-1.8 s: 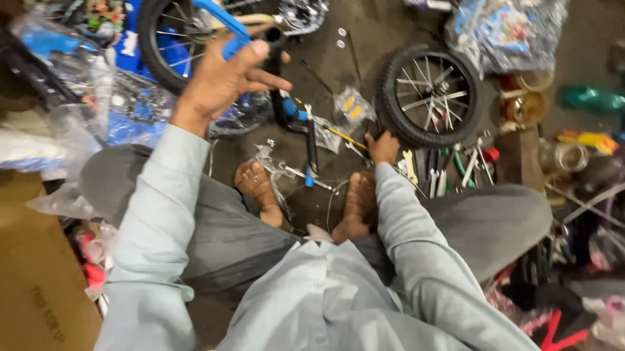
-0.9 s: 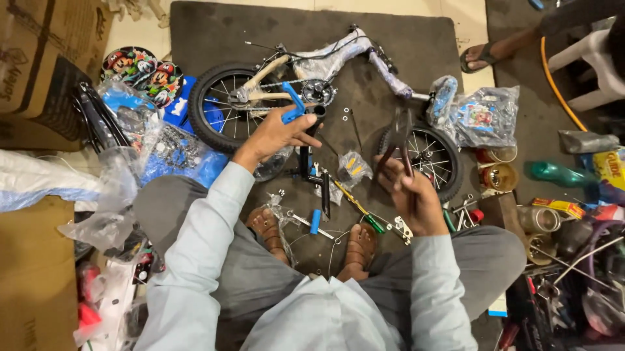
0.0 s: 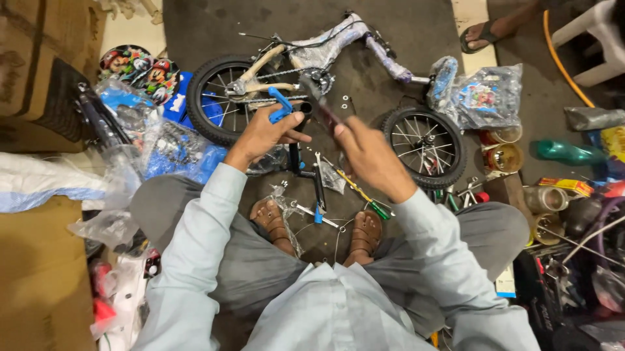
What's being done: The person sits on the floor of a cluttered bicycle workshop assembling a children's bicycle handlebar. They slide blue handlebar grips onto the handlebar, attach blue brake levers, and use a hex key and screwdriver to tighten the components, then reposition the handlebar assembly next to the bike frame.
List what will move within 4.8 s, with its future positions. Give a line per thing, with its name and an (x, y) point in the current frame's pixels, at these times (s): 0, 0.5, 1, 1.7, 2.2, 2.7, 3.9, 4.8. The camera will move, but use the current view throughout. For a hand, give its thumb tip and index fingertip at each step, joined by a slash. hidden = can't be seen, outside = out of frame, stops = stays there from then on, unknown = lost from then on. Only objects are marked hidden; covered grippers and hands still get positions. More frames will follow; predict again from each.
black handlebar with blue brake levers: (295, 153) (291, 153) (290, 154) (292, 153) (299, 146) (297, 149) (296, 153) (326, 163)
pliers with dark red handles: (324, 109) (313, 109) (307, 115) (305, 126) (311, 133) (307, 142) (354, 198) (354, 198)
blue handlebar grip: (318, 214) (318, 214) (318, 214) (318, 214) (318, 214) (318, 214) (318, 214) (362, 158)
left hand: (299, 114)/(301, 104) (291, 115)/(293, 115) (292, 121)/(294, 122) (304, 144)/(298, 130) (306, 145)/(298, 132) (301, 142)/(298, 133) (305, 138)/(301, 134) (329, 156)/(324, 148)
right hand: (336, 128)/(345, 139) (327, 122)/(339, 129) (317, 140)/(324, 145) (314, 157)/(314, 124) (316, 164)/(315, 127) (313, 171)/(311, 134) (314, 211)/(328, 204) (353, 168)/(365, 151)

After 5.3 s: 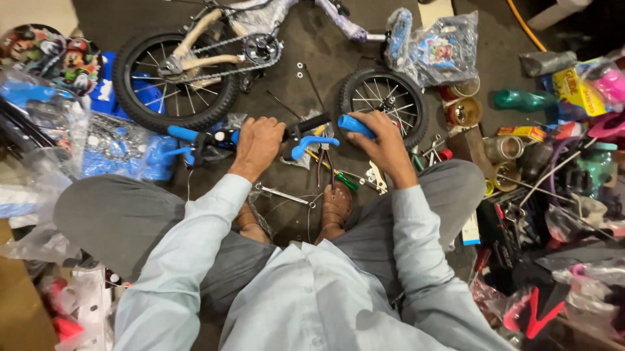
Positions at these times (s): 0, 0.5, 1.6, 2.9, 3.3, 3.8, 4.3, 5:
black handlebar with blue brake levers: (249, 139) (252, 152) (252, 167) (251, 168) (248, 163) (253, 167) (258, 170) (279, 121)
blue handlebar grip: (355, 126) (336, 139) (330, 151) (313, 169) (306, 159) (320, 161) (322, 169) (263, 37)
left hand: (285, 143)/(283, 135) (276, 149)/(276, 149) (276, 176)/(277, 168) (278, 175)/(278, 172) (279, 170)/(277, 164) (292, 178)/(289, 165) (292, 175)/(291, 170) (292, 74)/(290, 78)
right hand: (350, 137)/(351, 113) (332, 147)/(329, 130) (326, 156)/(323, 152) (304, 168)/(300, 160) (301, 152)/(293, 141) (321, 119)/(302, 139) (323, 124)/(307, 143) (302, 161)/(292, 179)

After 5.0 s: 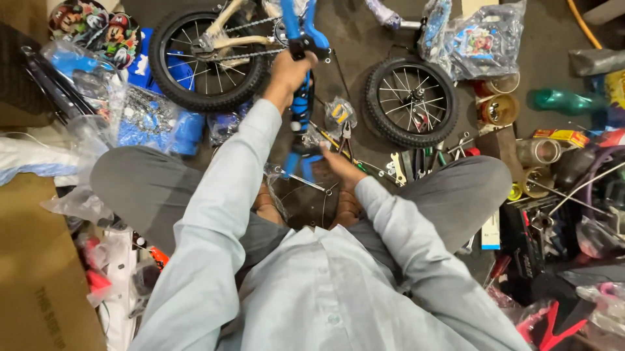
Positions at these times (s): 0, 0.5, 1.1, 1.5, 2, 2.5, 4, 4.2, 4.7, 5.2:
black handlebar with blue brake levers: (301, 102) (288, 91) (295, 97) (294, 104) (294, 106) (294, 106) (282, 115) (274, 112) (269, 112) (279, 116)
blue handlebar grip: (290, 18) (215, 94) (229, 104) (228, 110) (227, 117) (227, 117) (216, 126) (201, 122) (198, 122) (219, 119)
screwdriver with yellow shaft and green handle: (342, 150) (342, 150) (342, 150) (342, 150) (342, 150) (342, 150) (342, 150) (345, 149) (357, 139) (396, 148)
left hand: (316, 55)/(314, 60) (247, 73)/(256, 76) (246, 104)/(253, 102) (236, 94)/(245, 103) (244, 98)/(247, 101) (244, 97)/(248, 101) (223, 105)/(237, 112) (207, 100)/(228, 110) (204, 101)/(225, 112) (231, 99)/(241, 108)
right hand: (322, 144)/(311, 162) (385, 100)/(361, 103) (360, 107)/(360, 105) (360, 111)/(359, 110) (359, 111)/(359, 109) (360, 112)/(360, 110) (348, 159)/(358, 150) (356, 153)/(357, 149) (358, 152)/(365, 147) (401, 145)/(406, 139)

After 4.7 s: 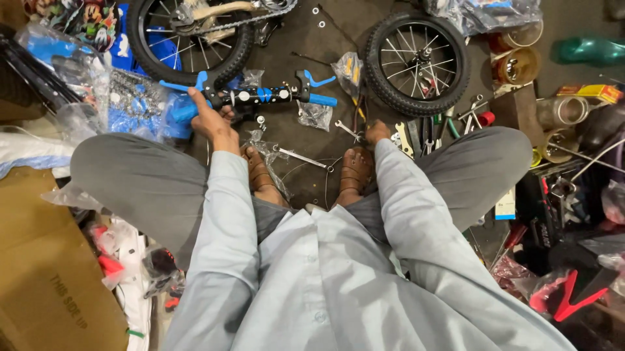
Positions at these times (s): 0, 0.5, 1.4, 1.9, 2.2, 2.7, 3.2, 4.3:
black handlebar with blue brake levers: (264, 96) (275, 100) (287, 117) (289, 112) (289, 112) (283, 116) stops
blue handlebar grip: (186, 110) (208, 107) (234, 139) (232, 136) (233, 137) hidden hidden hidden
screwdriver with yellow shaft and green handle: (363, 117) (401, 135) (359, 100) (362, 100) (355, 99) (288, 106) (233, 105) (244, 102)
left hand: (189, 87)/(215, 97) (219, 84)/(232, 91) (249, 127)/(246, 125) (248, 124)/(240, 122) (248, 124)/(236, 120) (251, 130)/(239, 127) (260, 132)/(247, 133) (261, 133)/(246, 130)
right hand: (365, 131)/(372, 125) (411, 128)/(416, 119) (360, 131)/(352, 115) (354, 138)/(347, 126) (353, 138)/(346, 126) (352, 128)/(336, 114) (350, 112)/(338, 98) (351, 111)/(342, 108)

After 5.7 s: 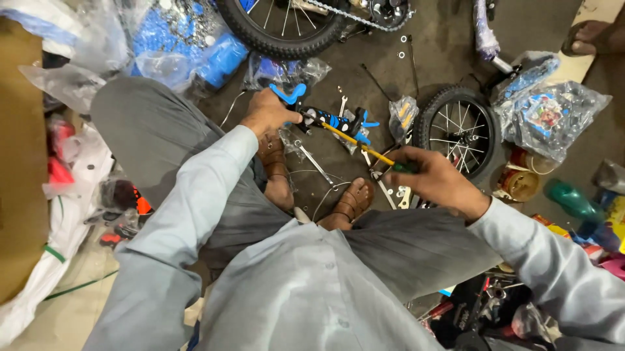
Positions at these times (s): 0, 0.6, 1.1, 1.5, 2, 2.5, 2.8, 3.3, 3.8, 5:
screwdriver with yellow shaft and green handle: (371, 151) (370, 129) (378, 141) (369, 137) (370, 145) (370, 148) (373, 148) (369, 141) (369, 148) (365, 151)
left hand: (299, 119)/(286, 106) (298, 120)/(285, 109) (301, 118)/(286, 109) (300, 120)/(289, 103) (298, 124)/(287, 106) (298, 127)/(288, 108) (299, 124)/(285, 105) (300, 122)/(290, 111) (301, 127)/(289, 112) (298, 135)/(286, 116)
right hand: (394, 176)/(387, 157) (423, 161)/(396, 134) (403, 153)/(401, 141) (416, 168)/(391, 144) (395, 171)/(387, 157) (407, 185)/(391, 154) (395, 179)/(390, 167) (406, 170)/(392, 146) (399, 181)/(386, 153) (399, 187)/(380, 157)

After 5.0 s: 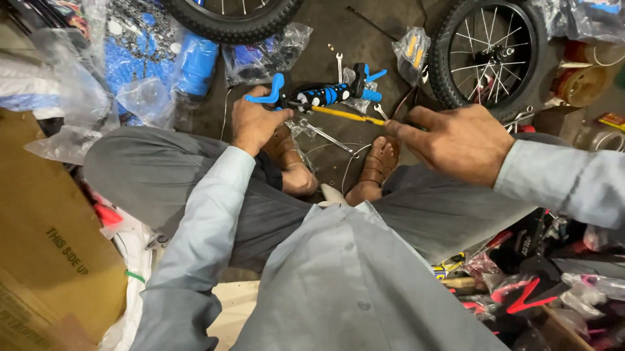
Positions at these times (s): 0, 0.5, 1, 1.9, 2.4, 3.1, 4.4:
screwdriver with yellow shaft and green handle: (365, 119) (369, 113) (365, 124) (364, 124) (373, 123) (362, 125) (360, 134)
right hand: (414, 151)/(384, 122) (403, 127)/(395, 118) (409, 148)/(393, 125) (406, 136)/(397, 123) (402, 147)/(392, 127) (419, 149)/(382, 128) (396, 153)/(389, 146)

